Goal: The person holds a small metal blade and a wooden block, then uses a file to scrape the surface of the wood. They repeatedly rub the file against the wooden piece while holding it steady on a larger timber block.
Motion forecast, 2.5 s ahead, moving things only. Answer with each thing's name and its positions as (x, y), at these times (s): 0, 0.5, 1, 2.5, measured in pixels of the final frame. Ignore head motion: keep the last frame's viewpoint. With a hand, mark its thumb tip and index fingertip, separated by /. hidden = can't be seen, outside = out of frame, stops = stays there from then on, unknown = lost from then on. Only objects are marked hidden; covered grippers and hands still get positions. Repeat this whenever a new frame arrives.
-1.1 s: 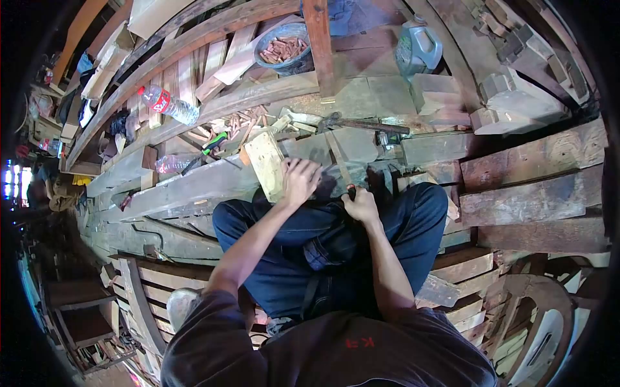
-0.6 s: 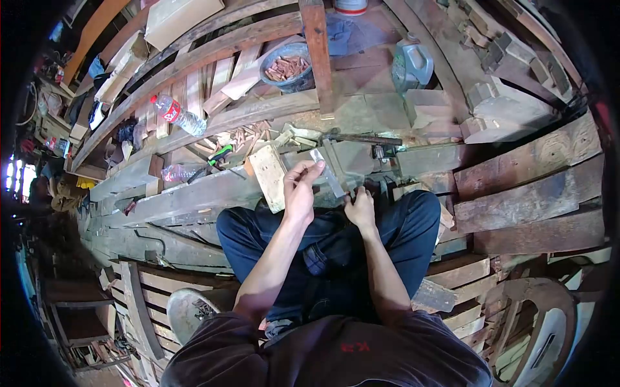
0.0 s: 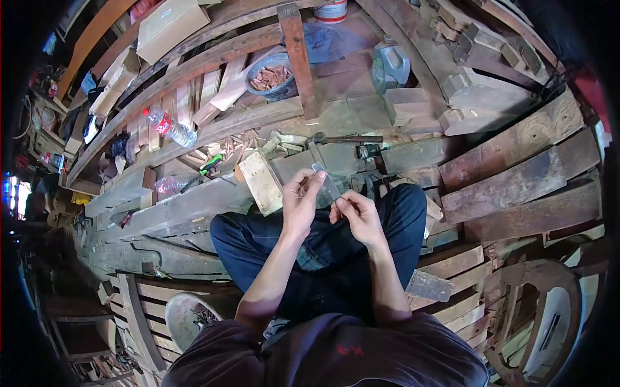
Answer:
small flat metal blade: (327, 183) (321, 190) (313, 192) (324, 201)
left hand: (322, 174)/(323, 181) (313, 182)/(314, 186) (298, 179)/(302, 180) (322, 192)/(321, 196)
right hand: (338, 200)/(333, 208) (334, 209)/(329, 217) (331, 205)/(320, 213) (333, 221)/(330, 219)

